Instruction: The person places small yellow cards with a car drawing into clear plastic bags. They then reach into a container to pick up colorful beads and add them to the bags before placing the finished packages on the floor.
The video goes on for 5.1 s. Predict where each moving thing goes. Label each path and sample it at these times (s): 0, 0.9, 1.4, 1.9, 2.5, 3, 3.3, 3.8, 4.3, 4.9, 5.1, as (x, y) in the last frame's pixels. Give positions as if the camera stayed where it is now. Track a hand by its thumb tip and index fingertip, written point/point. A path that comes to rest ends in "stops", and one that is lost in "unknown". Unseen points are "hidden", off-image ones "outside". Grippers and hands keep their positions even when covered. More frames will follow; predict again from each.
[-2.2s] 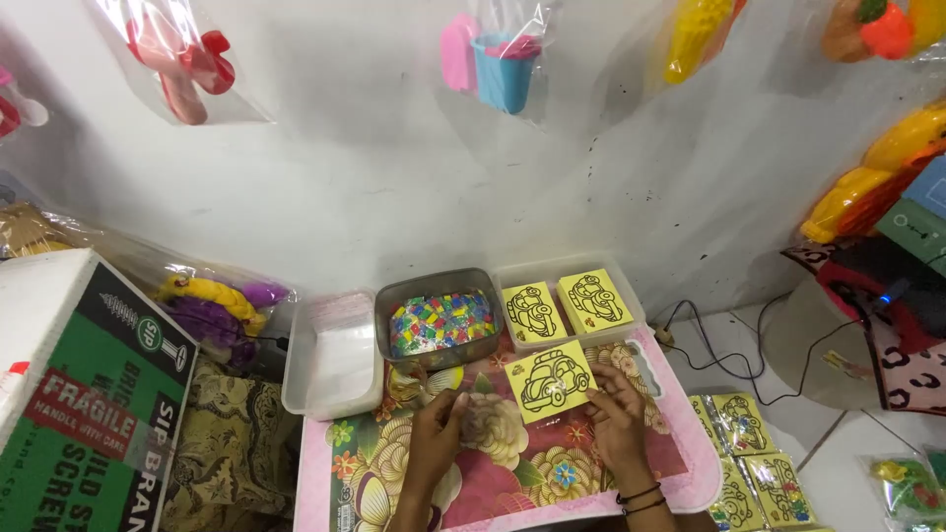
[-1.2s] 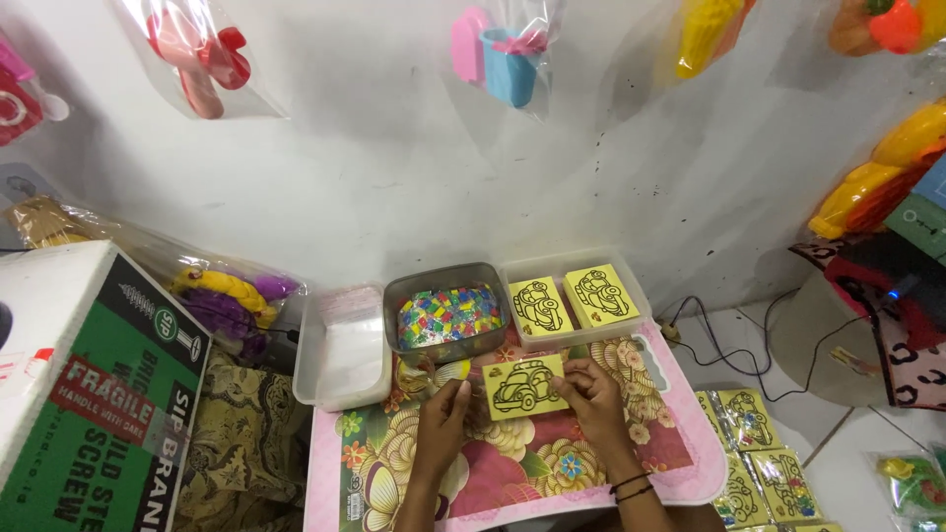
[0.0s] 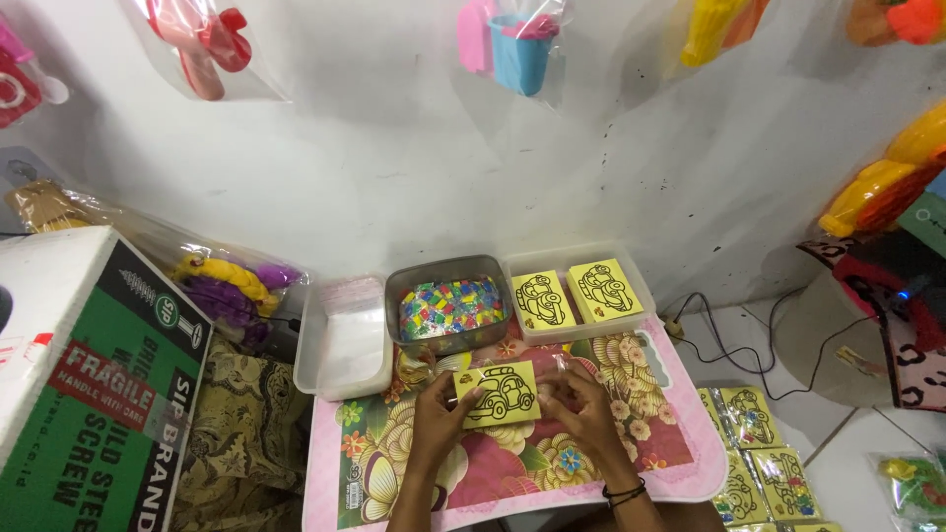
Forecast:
clear plastic bag: (516, 390) (506, 389) (507, 393) (507, 390) (505, 389) (501, 389) (489, 386) (488, 385) (488, 383) (489, 385) (501, 383)
small packet of colorful beads: hidden hidden hidden hidden hidden hidden hidden hidden hidden (457, 294) (498, 311)
left hand: (482, 388)/(479, 381) (478, 384)/(476, 380) (477, 388)/(475, 377) (476, 386)/(477, 374) (471, 385)/(471, 371) (469, 383)/(471, 371) stops
right hand: (541, 396)/(536, 387) (551, 383)/(538, 394) (538, 397)/(527, 383) (549, 387)/(537, 384) (591, 348)/(580, 359) (466, 310)/(457, 311) (450, 303)/(472, 314) (448, 314)/(466, 311) (458, 298)/(461, 309) (448, 301)/(449, 304) (485, 311)/(488, 313)

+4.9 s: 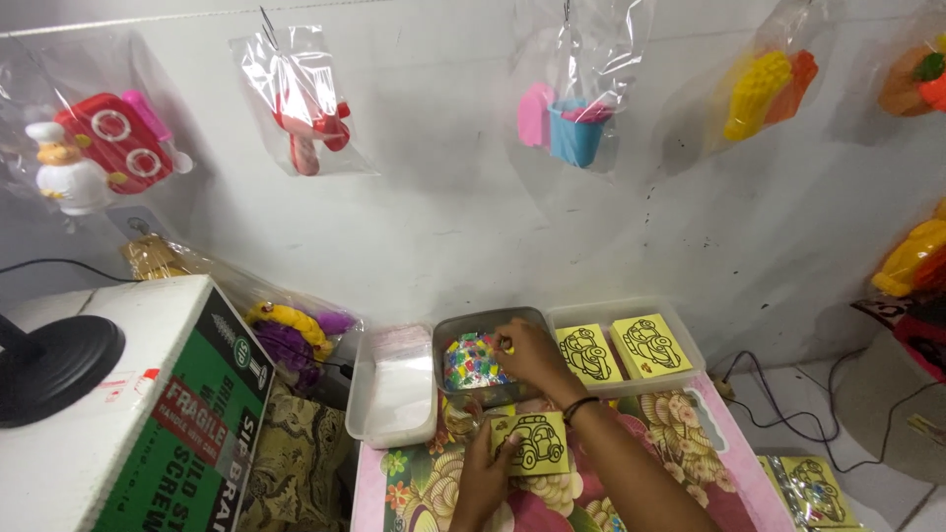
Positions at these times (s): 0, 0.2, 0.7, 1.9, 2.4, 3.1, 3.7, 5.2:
yellow card with car drawing: (529, 443) (531, 443) (530, 446) (532, 451) (531, 450) (534, 457) (546, 461) (550, 462)
clear plastic bag: (537, 440) (549, 438) (553, 444) (553, 449) (552, 446) (555, 455) (563, 460) (570, 462)
small packet of colorful beads: (504, 346) (547, 364) (613, 436) (547, 443) (544, 443) (540, 445) (534, 440) (531, 439)
left hand: (517, 428)/(514, 420) (517, 430)/(516, 422) (517, 435)/(512, 418) (523, 442)/(519, 426) (529, 442)/(520, 427) (531, 446)/(521, 430) (526, 443)/(526, 457) (527, 441)/(531, 462)
right hand: (495, 353)/(496, 356) (534, 364)/(537, 366) (626, 434)/(621, 421) (566, 441)/(570, 421) (559, 448)/(567, 430) (555, 451)/(545, 436) (556, 443)/(554, 443) (554, 441)/(555, 436)

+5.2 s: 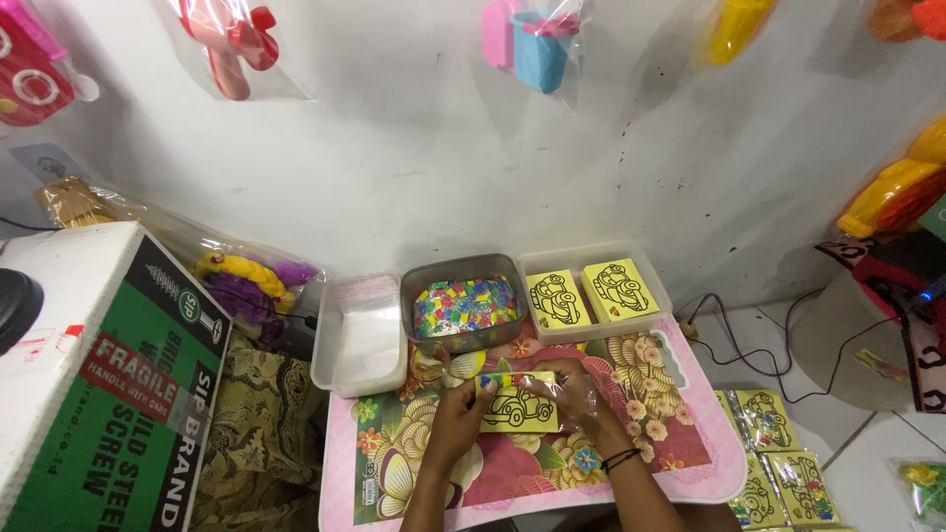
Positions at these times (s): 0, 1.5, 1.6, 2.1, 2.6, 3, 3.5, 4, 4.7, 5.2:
clear plastic bag: (537, 402) (530, 391) (530, 390) (527, 390) (518, 408) (509, 407) (513, 408) (523, 390) stops
thin wooden stick: hidden hidden hidden hidden hidden hidden hidden (512, 326) (622, 362) (589, 367)
left hand: (494, 384)/(499, 403) (487, 381)/(489, 399) (488, 381)/(491, 399) (484, 379)/(486, 397) (481, 381)/(475, 403) (474, 386)/(477, 388) (482, 387)/(480, 395) (483, 380)/(471, 404) (484, 380)/(491, 393) (483, 380)/(479, 402)
right hand: (522, 382)/(524, 378) (578, 346)/(564, 356) (585, 341)/(569, 354) (623, 352)/(603, 356) (450, 378)/(433, 371) (424, 402)/(424, 378) (435, 386)/(438, 385) (525, 314)/(525, 314) (610, 364)/(609, 361) (587, 367)/(588, 363)

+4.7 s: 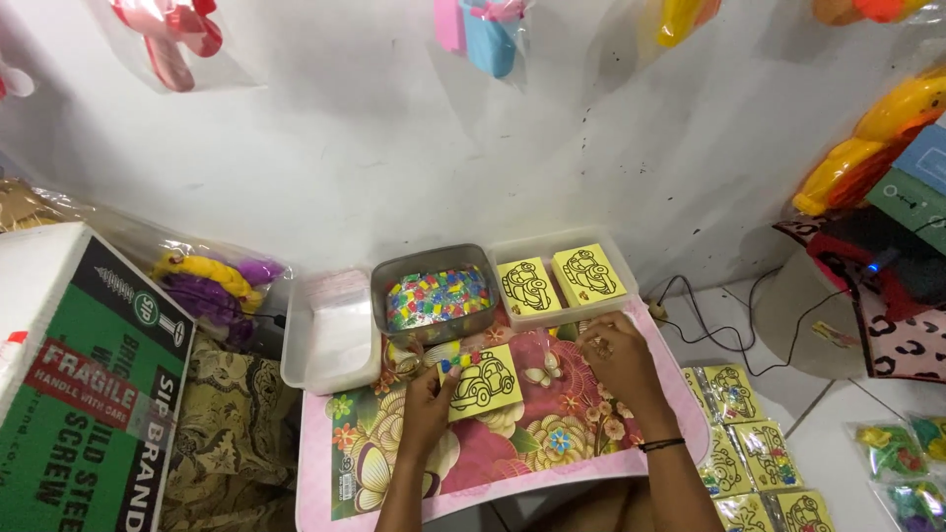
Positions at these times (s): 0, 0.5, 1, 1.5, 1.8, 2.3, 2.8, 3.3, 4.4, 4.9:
thin wooden stick: (593, 343) (561, 349) (541, 345) (538, 346) hidden hidden hidden hidden hidden hidden
left hand: (458, 368)/(465, 380) (457, 368)/(454, 390) (450, 366)/(449, 387) (447, 364)/(440, 388) (448, 365)/(451, 384) (450, 365)/(454, 384) (450, 366)/(454, 385) (448, 365)/(442, 390) (472, 386)/(467, 370) (470, 384)/(463, 368)
right hand: (581, 346)/(580, 343) (559, 349)/(560, 346) (552, 356)/(552, 350) (558, 350)/(554, 350) (578, 342)/(576, 334) (569, 354)/(566, 347) (568, 346)/(567, 340) (556, 358)/(552, 354) (494, 385)/(489, 383) (510, 380)/(510, 373)

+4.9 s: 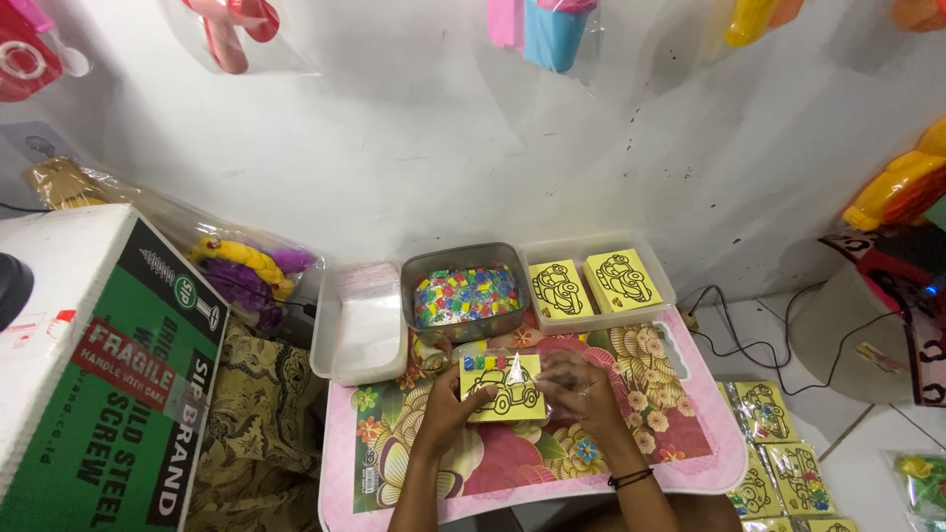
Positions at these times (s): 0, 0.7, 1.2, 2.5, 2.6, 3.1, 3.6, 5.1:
yellow card with car drawing: (501, 387) (504, 385) (501, 385) (525, 409) (527, 411) (527, 398) (534, 409) (519, 396)
clear plastic bag: (520, 386) (523, 383) (520, 383) (525, 393) (527, 394) (527, 395) (534, 407) (519, 394)
small packet of colorful beads: (483, 364) (486, 360) (483, 362) (503, 423) (503, 426) (505, 416) (514, 427) (509, 419)
left hand: (497, 388)/(490, 370) (498, 385)/(491, 367) (495, 385)/(489, 366) (499, 384)/(484, 348) (500, 383)/(490, 351) (499, 381)/(496, 358) (494, 374)/(496, 383) (507, 392)/(518, 373)
right hand: (538, 386)/(539, 379) (540, 386)/(540, 380) (545, 387)/(527, 379) (548, 377)/(577, 328) (548, 378)/(571, 329) (549, 378)/(546, 359) (550, 377)/(551, 378) (524, 393)/(522, 360)

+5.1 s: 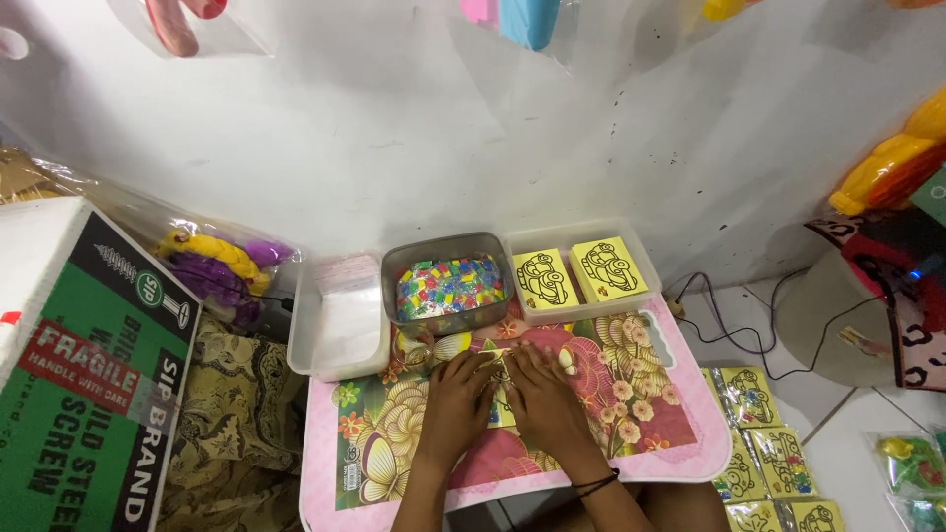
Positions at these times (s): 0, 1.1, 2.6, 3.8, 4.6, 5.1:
left hand: (490, 386)/(502, 367) (487, 381)/(486, 349) (482, 375)/(477, 391) (506, 382)/(481, 339) (522, 383)/(505, 352) (485, 369)/(474, 341)
right hand: (507, 387)/(506, 353) (520, 382)/(523, 359) (525, 378)/(531, 358) (536, 375)/(533, 371) (530, 381)/(531, 367) (539, 376)/(546, 360)

